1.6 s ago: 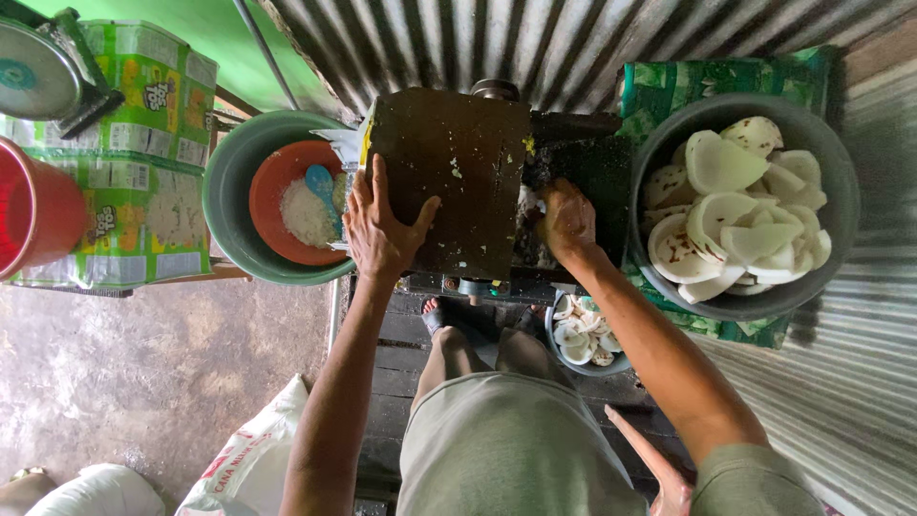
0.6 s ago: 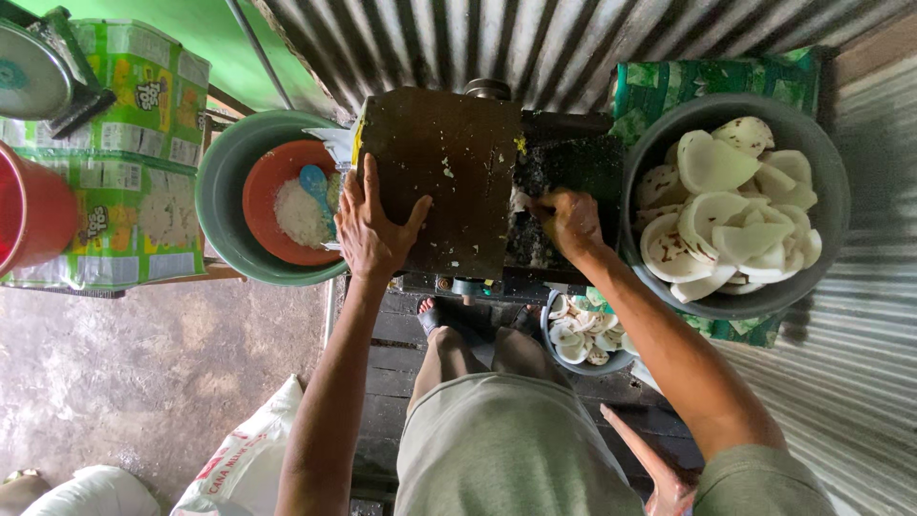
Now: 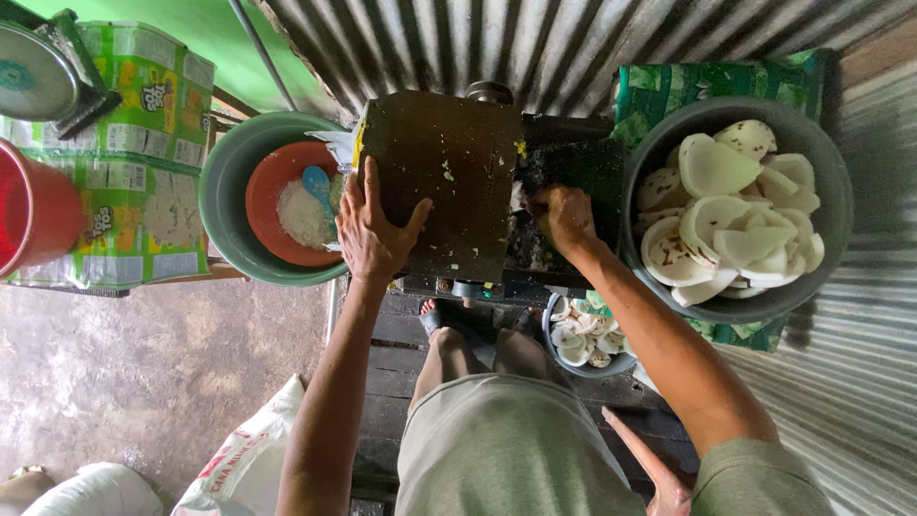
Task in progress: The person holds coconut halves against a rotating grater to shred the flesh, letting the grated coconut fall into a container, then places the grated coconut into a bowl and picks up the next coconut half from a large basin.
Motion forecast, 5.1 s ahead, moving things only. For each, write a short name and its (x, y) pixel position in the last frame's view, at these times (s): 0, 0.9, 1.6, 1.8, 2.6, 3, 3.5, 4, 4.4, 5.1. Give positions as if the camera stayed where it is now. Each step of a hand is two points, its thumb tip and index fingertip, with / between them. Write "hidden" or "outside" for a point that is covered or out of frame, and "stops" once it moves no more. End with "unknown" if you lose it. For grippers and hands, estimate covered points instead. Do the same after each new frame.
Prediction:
peeled speckled coconut half: (715, 165) (715, 165) (715, 165) (715, 165) (681, 154) (572, 189) (544, 191) stops
right hand: (540, 209)/(532, 201) (528, 205)/(523, 199) (514, 195)/(505, 195) (602, 154)/(598, 151) (740, 158)/(738, 115) (589, 194)/(596, 156) (545, 209)/(563, 165) (540, 211)/(558, 179) (537, 210)/(554, 176) (528, 207)/(552, 176)

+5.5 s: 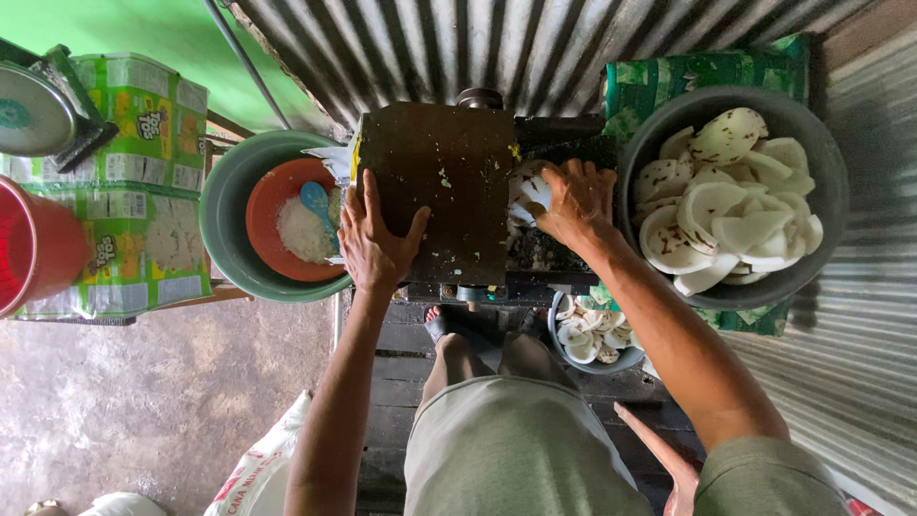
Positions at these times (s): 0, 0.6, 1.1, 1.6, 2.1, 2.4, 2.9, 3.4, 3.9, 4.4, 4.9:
peeled speckled coconut half: (532, 191) (540, 193) (561, 227) (541, 234) (532, 235) (529, 234) (528, 232) (540, 221) (530, 206) stops
right hand: (530, 210)/(544, 177) (543, 209)/(546, 162) (573, 242)/(571, 195) (558, 250)/(554, 203) (548, 251)/(545, 204) (544, 255)/(545, 204) (539, 253)/(545, 201) (545, 238)/(552, 187) (527, 221)/(541, 174) (522, 220)/(538, 173) (518, 216)/(536, 170)

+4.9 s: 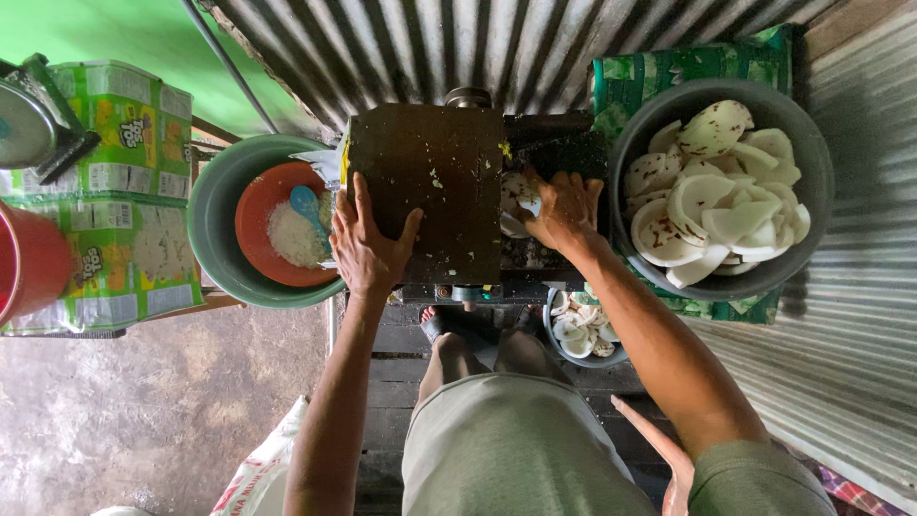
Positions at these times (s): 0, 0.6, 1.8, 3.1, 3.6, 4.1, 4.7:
right hand: (510, 214)/(527, 167) (522, 213)/(530, 176) (527, 210)/(538, 195) (534, 194)/(530, 175) (525, 197)/(528, 179) (520, 197)/(523, 177) (527, 210)/(530, 171)

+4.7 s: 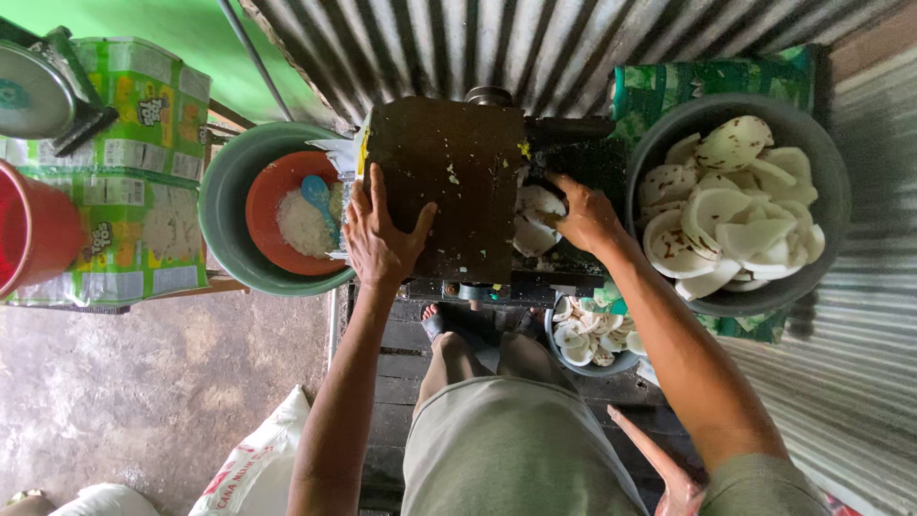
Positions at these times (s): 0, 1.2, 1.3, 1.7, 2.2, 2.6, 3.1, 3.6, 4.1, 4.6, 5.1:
peeled speckled coconut half: (537, 219) (539, 204) (535, 218) (533, 215) (531, 215) (533, 217) (538, 199) (534, 198) stops
right hand: (537, 214)/(544, 175) (549, 199)/(545, 176) (548, 209)/(540, 188) (540, 202)/(539, 184) (528, 196)/(536, 183) (536, 203)/(541, 185) (544, 210)/(561, 190) (538, 207)/(556, 188) (533, 201)/(550, 181) stops

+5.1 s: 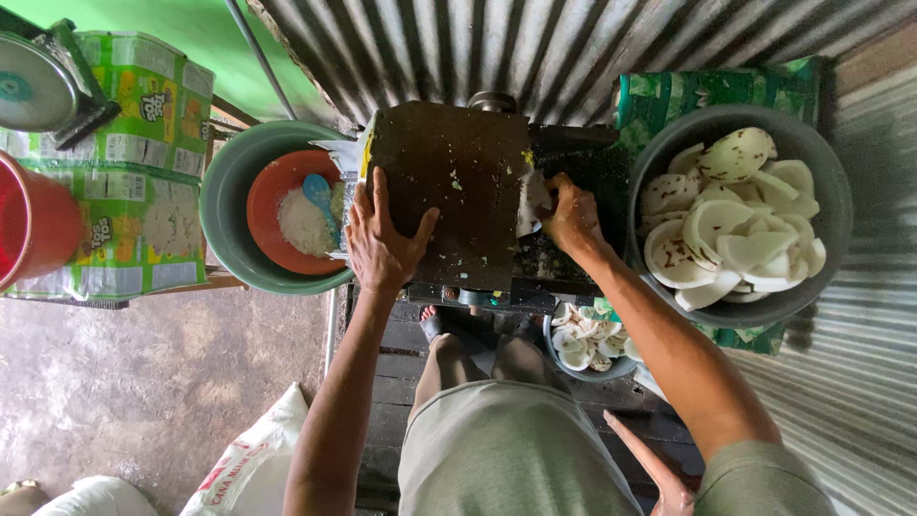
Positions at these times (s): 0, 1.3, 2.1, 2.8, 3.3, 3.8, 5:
right hand: (536, 207)/(546, 185) (549, 230)/(566, 201) (554, 215)/(553, 201) (547, 216)/(552, 199) (548, 213)/(545, 197) (546, 215)/(540, 196) (547, 220)/(545, 208)

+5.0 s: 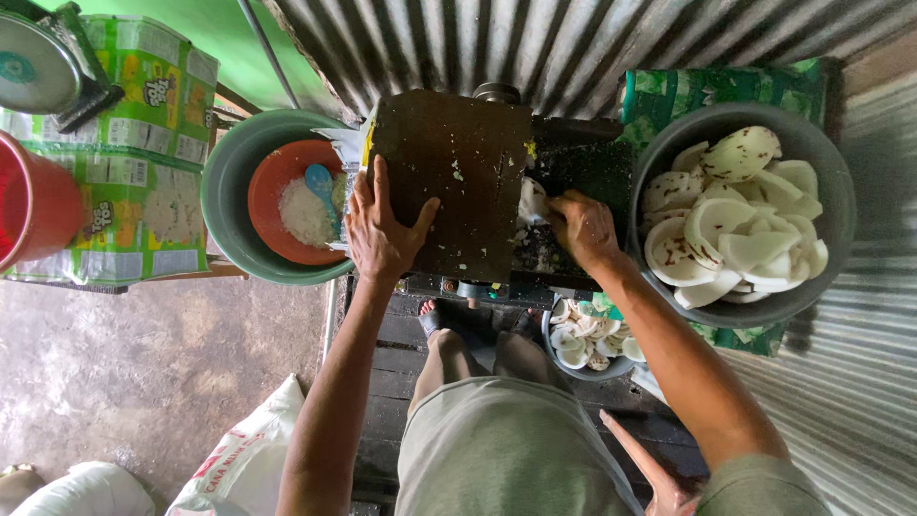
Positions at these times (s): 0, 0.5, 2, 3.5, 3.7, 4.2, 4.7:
right hand: (548, 216)/(546, 204) (550, 209)/(542, 199) (552, 196)/(536, 183) (543, 211)/(531, 202) (542, 207)/(531, 199) (542, 205)/(529, 195) (538, 196)/(525, 190)

